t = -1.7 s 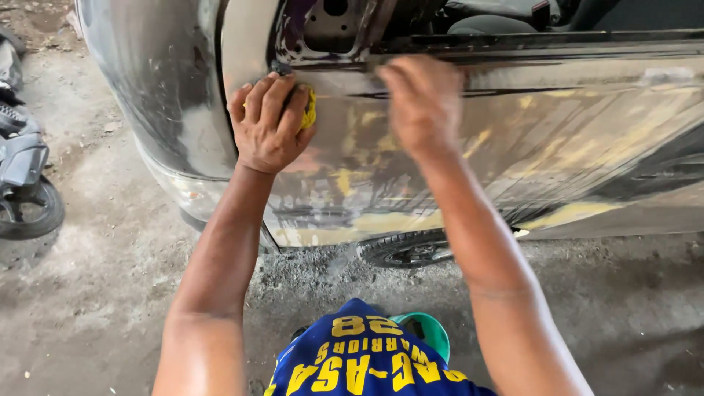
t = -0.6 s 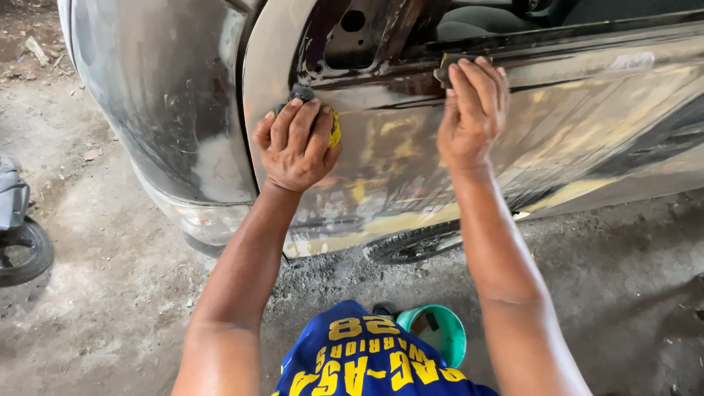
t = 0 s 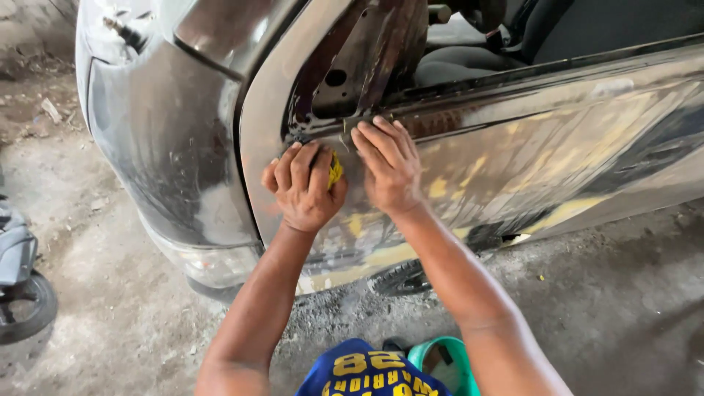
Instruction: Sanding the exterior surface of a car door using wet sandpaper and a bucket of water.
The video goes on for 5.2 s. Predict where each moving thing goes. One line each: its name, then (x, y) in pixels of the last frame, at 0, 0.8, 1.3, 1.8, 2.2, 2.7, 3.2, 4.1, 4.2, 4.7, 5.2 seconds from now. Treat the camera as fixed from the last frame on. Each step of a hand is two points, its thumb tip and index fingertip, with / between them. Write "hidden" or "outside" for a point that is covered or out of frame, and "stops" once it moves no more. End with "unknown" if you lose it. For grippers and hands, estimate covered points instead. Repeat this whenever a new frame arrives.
yellow and dark gray rag: (331, 168) (336, 170) (332, 168) (334, 168) (332, 167) (331, 163) (352, 136) (328, 154) (328, 158) (318, 182) (312, 183)
dark piece of sandpaper: (354, 132) (358, 128) (386, 122) hidden hidden hidden hidden (477, 107) (468, 110) (332, 142) (333, 147)
left hand: (334, 168)/(328, 150) (335, 172)/(332, 153) (335, 172)/(331, 153) (337, 173)/(331, 152) (333, 172)/(328, 153) (342, 170)/(327, 155) (368, 141)/(354, 123) (330, 152)/(324, 144) (328, 158)/(321, 149) (320, 177)/(312, 168) (316, 183)/(305, 173)
right hand: (377, 143)/(368, 128) (374, 143)/(369, 128) (397, 139)/(390, 124) (410, 137)/(405, 121) (399, 132)/(392, 120) (426, 131)/(420, 119) (506, 105)/(502, 94) (483, 119)/(480, 107) (474, 123)/(472, 110) (352, 152)/(338, 139) (350, 157)/(338, 144)

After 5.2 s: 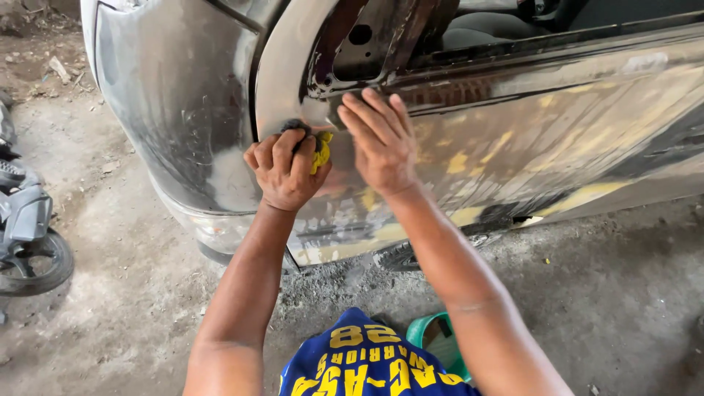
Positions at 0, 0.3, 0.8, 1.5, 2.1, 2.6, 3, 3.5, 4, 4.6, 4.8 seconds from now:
yellow and dark gray rag: (317, 148) (313, 149) (317, 149) (316, 151) (316, 149) (338, 178) (344, 168) (316, 141) (315, 138) (321, 141) (321, 142)
dark piece of sandpaper: (340, 111) (424, 84) (427, 87) (320, 109) (333, 128) (345, 146) (360, 135) (336, 97) (339, 90) (357, 91) (361, 92)
left hand: (321, 149)/(310, 137) (319, 148)/(307, 137) (324, 153)/(310, 139) (317, 151)/(308, 138) (320, 151)/(310, 136) (353, 168)/(341, 145) (361, 168)/(346, 143) (327, 127)/(304, 115) (330, 124)/(306, 112) stops
right hand: (357, 123)/(345, 108) (421, 102)/(414, 82) (427, 102)/(422, 91) (347, 117)/(338, 104) (350, 101)/(344, 93) (344, 157)/(342, 138) (351, 143)/(357, 111) (343, 94)/(348, 89) (361, 87)/(357, 84) (365, 93)/(365, 87) (376, 96)/(376, 87)

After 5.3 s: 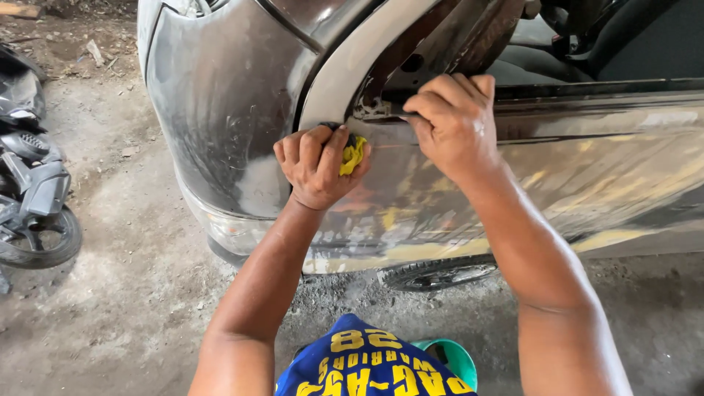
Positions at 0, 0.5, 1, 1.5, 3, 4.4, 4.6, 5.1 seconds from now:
yellow and dark gray rag: (351, 154) (350, 155) (350, 153) (349, 154) (348, 159) (346, 159) (346, 159) (364, 132)
dark piece of sandpaper: (399, 110) (365, 112) (374, 110) (401, 111) (432, 54) (435, 54) (397, 84) outside
left hand: (362, 141)/(344, 130) (361, 139)/(343, 129) (360, 140)/(343, 128) (360, 139)/(343, 129) (358, 144)/(340, 134) (356, 144)/(338, 133) (357, 145)/(339, 133) (372, 118)/(359, 106)
right hand: (404, 113)/(405, 110) (386, 110)/(380, 113) (394, 112)/(390, 112) (409, 111)/(408, 111) (395, 60)/(416, 69) (404, 48)/(432, 57) (394, 59)/(420, 70) (474, 6)/(503, 29)

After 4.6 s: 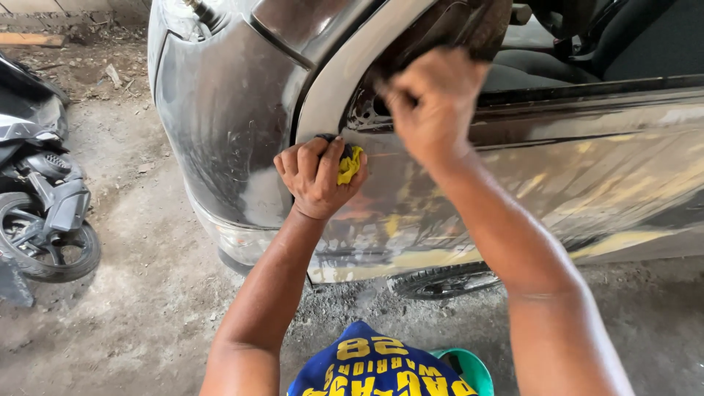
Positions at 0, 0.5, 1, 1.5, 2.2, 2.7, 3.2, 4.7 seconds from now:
yellow and dark gray rag: (348, 164) (364, 137) (381, 119) (400, 100) (388, 102) stops
dark piece of sandpaper: (394, 91) (492, 4) (557, 43) outside outside outside outside outside
left hand: (358, 150)/(340, 140) (371, 123)/(358, 113) unknown
right hand: (391, 68)/(415, 77) (464, 15)/(493, 35) (541, 37)/(564, 48) outside outside outside outside outside

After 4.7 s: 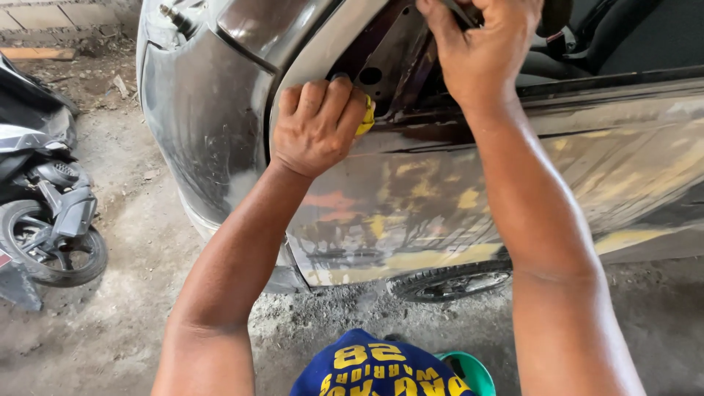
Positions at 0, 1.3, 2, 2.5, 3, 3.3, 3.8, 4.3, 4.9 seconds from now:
dark piece of sandpaper: (456, 10) (449, 2) (442, 2) (442, 53) (454, 10) (450, 20) (446, 48) (433, 67) (414, 92)
right hand: (430, 0)/(443, 1) outside outside (419, 57)/(448, 62) (439, 10)/(467, 22) (429, 39)/(458, 44) (429, 34)/(459, 48) (409, 72)/(431, 76) (403, 89)/(426, 94)

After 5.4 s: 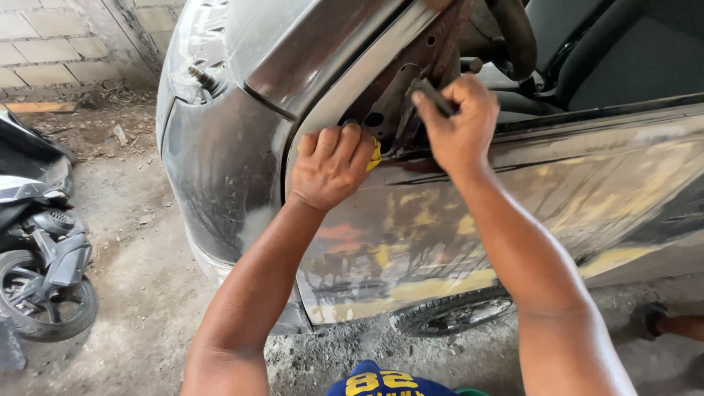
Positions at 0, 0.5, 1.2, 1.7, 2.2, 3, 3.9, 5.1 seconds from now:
yellow and dark gray rag: (373, 153) (373, 157) (399, 179) (420, 158) (411, 110) (404, 122) (407, 127) (401, 128)
dark piece of sandpaper: (432, 97) (420, 140) (409, 154) (333, 127) (377, 117) (378, 106) (392, 84) (378, 104)
left hand: (362, 146)/(363, 134) (371, 154)/(365, 141) (390, 156)/(397, 150) (321, 113)/(328, 114) (376, 110)/(372, 103) (379, 101)/(371, 112) (388, 82)/(377, 98) (377, 107)/(369, 127)
right hand: (418, 97)/(441, 111) (406, 144)/(429, 154) (401, 185)/(417, 146) (429, 152)/(436, 126) (420, 101)/(420, 89) (413, 120)/(415, 104) (409, 128)/(410, 111) (406, 127)/(409, 110)

